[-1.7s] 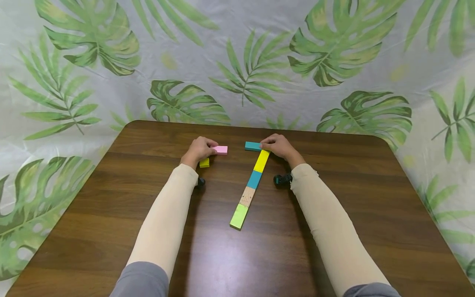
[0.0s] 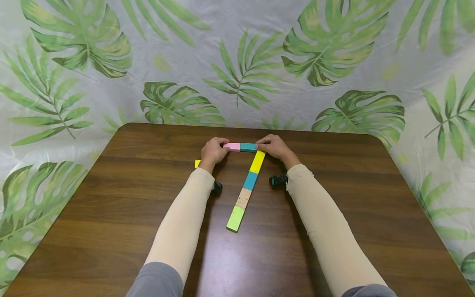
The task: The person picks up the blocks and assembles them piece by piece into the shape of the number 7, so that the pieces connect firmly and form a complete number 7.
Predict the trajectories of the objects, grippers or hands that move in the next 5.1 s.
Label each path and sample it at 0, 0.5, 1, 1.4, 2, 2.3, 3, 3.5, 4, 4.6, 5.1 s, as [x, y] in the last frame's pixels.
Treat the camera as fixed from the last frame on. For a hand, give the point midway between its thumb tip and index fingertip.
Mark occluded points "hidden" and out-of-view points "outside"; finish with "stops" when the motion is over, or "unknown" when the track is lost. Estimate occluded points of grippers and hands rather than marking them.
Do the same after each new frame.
left hand: [233, 145] [234, 144] [234, 144] [234, 144] [234, 143] [227, 141] [209, 162] [208, 162] [204, 163] stops

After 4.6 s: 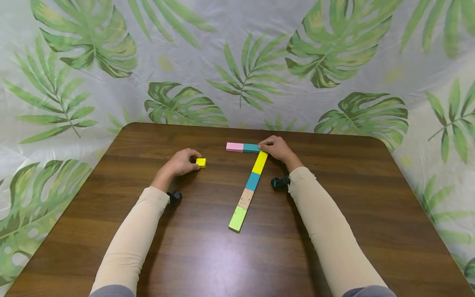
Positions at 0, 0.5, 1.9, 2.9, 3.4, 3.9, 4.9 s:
small yellow cube block: [200, 163] [201, 162] [210, 151] [217, 147] [222, 146] stops
left hand: [204, 162] [204, 162] [213, 150] [221, 145] stops

